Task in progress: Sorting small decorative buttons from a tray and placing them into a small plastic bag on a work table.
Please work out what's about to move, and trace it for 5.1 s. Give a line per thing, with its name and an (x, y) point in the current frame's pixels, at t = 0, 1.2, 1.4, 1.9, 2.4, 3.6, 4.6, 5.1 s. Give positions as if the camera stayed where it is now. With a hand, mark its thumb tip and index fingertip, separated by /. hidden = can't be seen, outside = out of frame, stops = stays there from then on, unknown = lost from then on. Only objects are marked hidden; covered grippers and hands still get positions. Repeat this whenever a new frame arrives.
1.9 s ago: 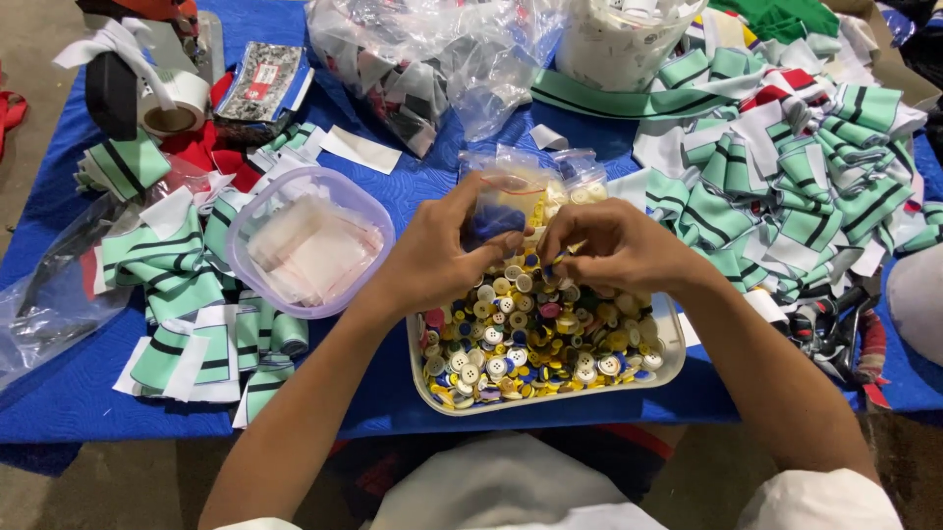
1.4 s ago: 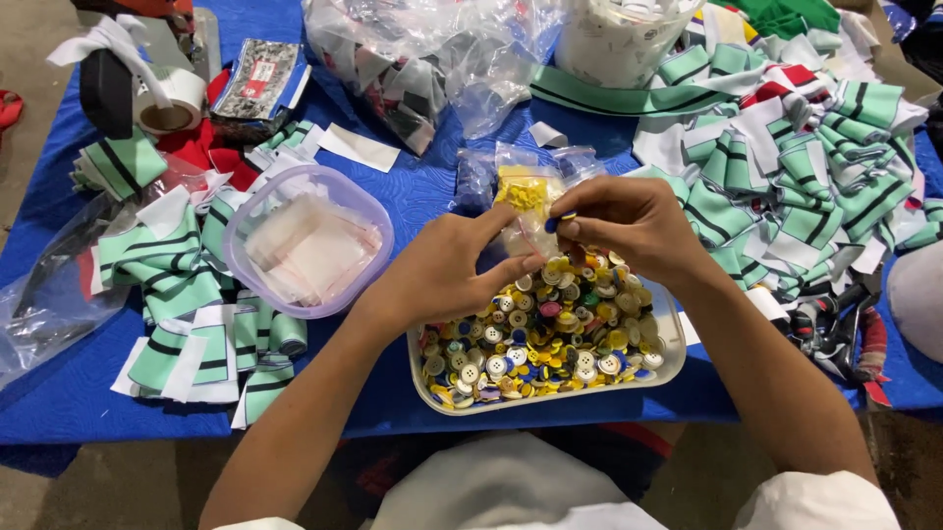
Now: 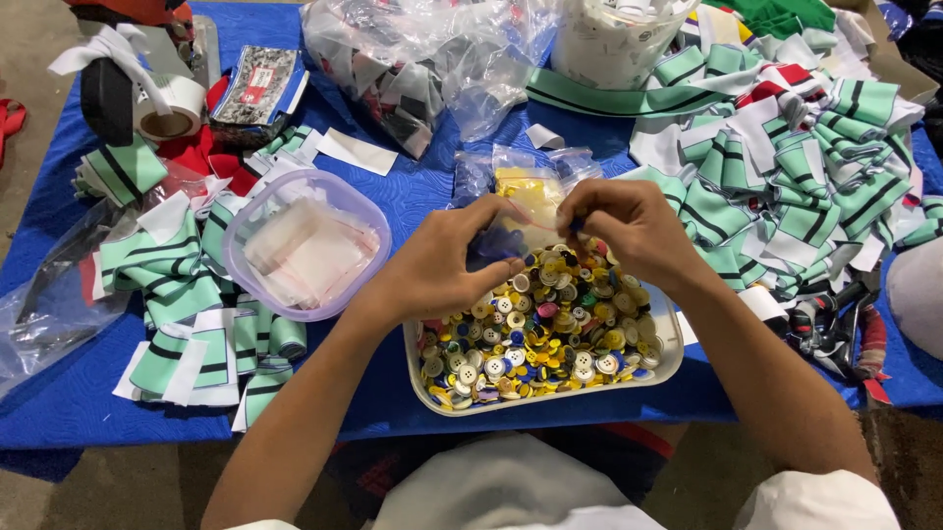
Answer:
small clear zip bag of blue buttons: (510, 236) (509, 248) (510, 248) (514, 250) (512, 253) (506, 255) (507, 234) (506, 237)
right hand: (583, 223)/(557, 227) (537, 261)/(530, 261) (542, 266)/(531, 263) (537, 265)/(543, 261) (543, 278)/(537, 258) (529, 269)/(527, 265) (548, 256)/(583, 257) (546, 252)/(542, 253)

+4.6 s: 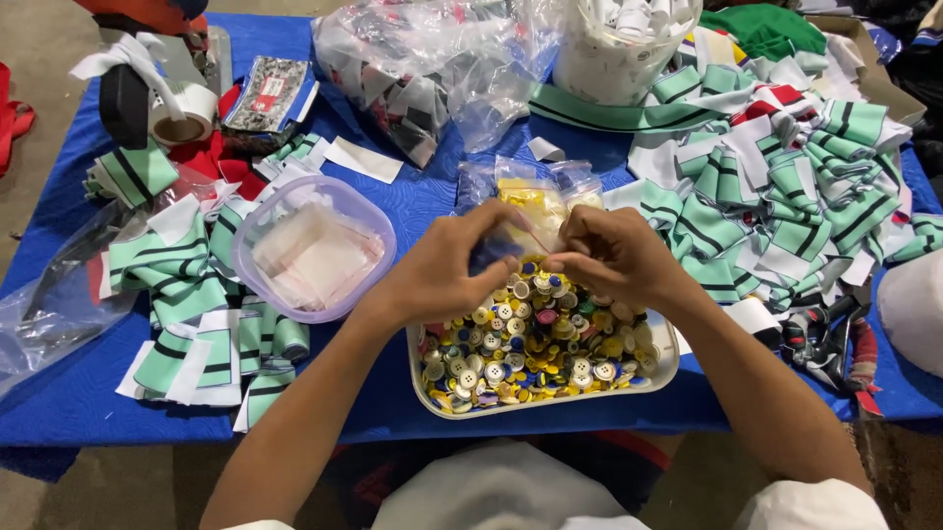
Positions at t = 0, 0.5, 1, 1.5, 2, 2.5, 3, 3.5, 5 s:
small clear zip bag of blue buttons: (510, 241) (509, 243) (507, 244) (513, 255) (518, 263) (517, 261) (516, 251) (517, 246) (501, 226)
left hand: (513, 263)/(533, 230) (534, 269)/(529, 243) (532, 268)/(528, 240) (537, 280)/(526, 257) (538, 289)/(527, 260) (533, 297)/(543, 247) (530, 293)/(535, 251) (527, 294)/(527, 254) (526, 257)/(517, 232)
right hand: (549, 264)/(584, 266) (547, 260)/(543, 260) (553, 297)/(549, 277) (577, 261)/(561, 250) (560, 270)/(541, 261) (564, 256)/(553, 251) (563, 238)/(545, 232) (564, 237)/(548, 227) (513, 330)/(501, 333)

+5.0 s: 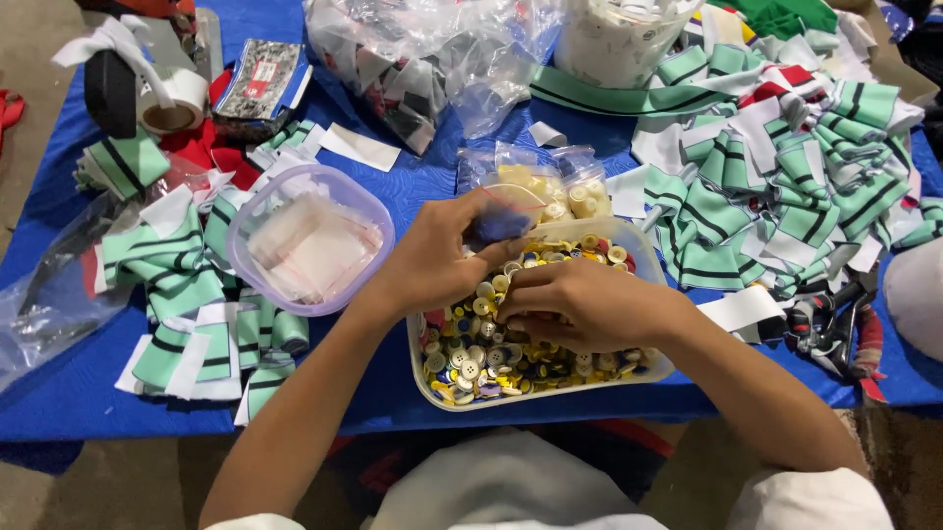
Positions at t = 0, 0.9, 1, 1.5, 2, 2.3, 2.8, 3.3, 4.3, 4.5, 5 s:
small clear zip bag of blue buttons: (502, 215) (506, 222) (507, 225) (515, 244) (512, 220) (511, 217) (508, 224) (517, 246) (511, 233) stops
left hand: (529, 247)/(519, 221) (531, 245)/(525, 214) (537, 249)/(531, 220) (540, 277)/(535, 239) (526, 259)/(526, 200) (533, 251)/(528, 203) (524, 251)/(530, 200) (537, 284)/(539, 235) (534, 254)/(523, 233) stops
right hand: (516, 321)/(503, 324) (566, 297)/(536, 308) (576, 264)/(552, 267) (583, 223)/(565, 200) (512, 354)/(498, 352) (517, 351)/(499, 349) (546, 326)/(532, 307) (565, 228)/(554, 215) (515, 357)/(495, 363) (521, 336)/(500, 340) (511, 348)/(498, 353)

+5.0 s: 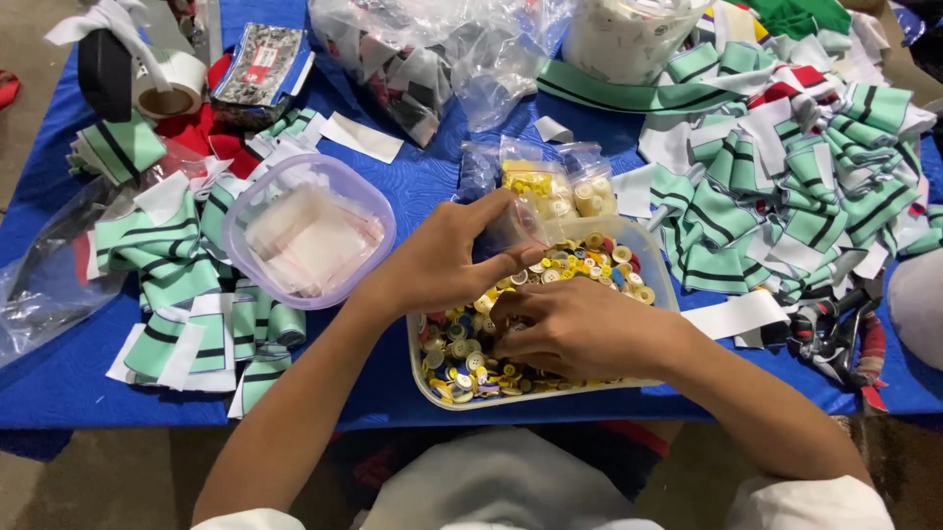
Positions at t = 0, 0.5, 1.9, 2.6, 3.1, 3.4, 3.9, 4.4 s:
small clear zip bag of blue buttons: (511, 228) (512, 226) (518, 239) (517, 241) (515, 239) (515, 215) stops
left hand: (539, 251)/(530, 230) (534, 255)/(525, 227) (545, 277)/(536, 238) (543, 273)/(532, 245) (540, 276)/(535, 237) (530, 259)/(533, 191) (529, 238)/(531, 187) (532, 243)/(538, 192)
right hand: (512, 348)/(498, 352) (531, 308)/(509, 302) (573, 224)/(552, 209) (598, 221)/(580, 212) (581, 228)/(554, 213) (524, 327)/(512, 329) (528, 315)/(517, 313) (552, 293)/(527, 299)

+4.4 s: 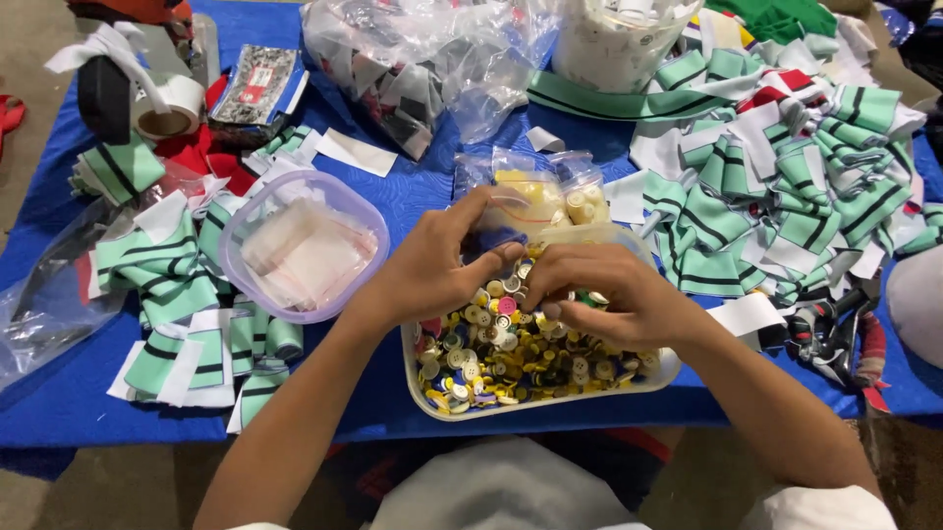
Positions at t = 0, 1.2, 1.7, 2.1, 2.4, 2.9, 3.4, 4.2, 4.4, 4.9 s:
small clear zip bag of blue buttons: (505, 222) (519, 261) (514, 258) (510, 231) (502, 228) (498, 219) (501, 225) (493, 235) (496, 242) (509, 263)
left hand: (522, 253)/(527, 203) (519, 282)/(539, 251) (526, 284)/(538, 256) (525, 258)/(528, 230) (526, 263)/(526, 222) (520, 245)/(519, 211) (517, 254)/(523, 215) (529, 258)/(531, 224) (529, 260)/(538, 238) (532, 288)/(535, 265)
right hand: (543, 302)/(519, 309) (584, 243)/(573, 226) (582, 236)/(579, 227) (573, 229)/(556, 222) (610, 282)/(592, 256) (527, 328)/(502, 315) (589, 288)/(561, 280) (523, 319)/(514, 311) (525, 318)/(532, 309) (561, 256)/(538, 237)

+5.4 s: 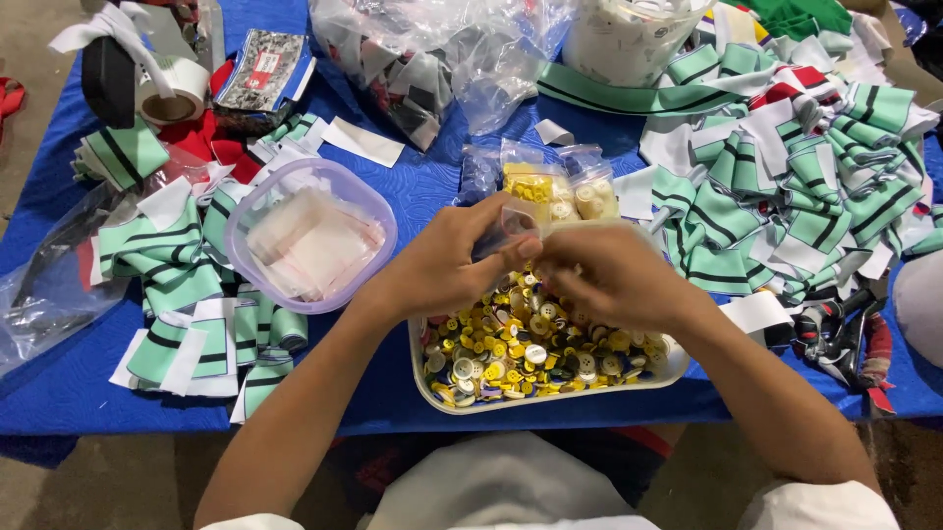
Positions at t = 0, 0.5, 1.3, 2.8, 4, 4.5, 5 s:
left hand: (538, 247)/(531, 244) (539, 250)/(533, 244) (539, 256)/(531, 247) (539, 254)/(536, 245) (537, 272)/(538, 221) (531, 264)/(529, 201) (523, 251)/(531, 202)
right hand: (553, 267)/(529, 268) (547, 318)/(528, 312) (553, 282)/(533, 275) (539, 304)/(515, 298) (599, 226)/(593, 211) (542, 283)/(518, 272) (547, 306)/(526, 286)

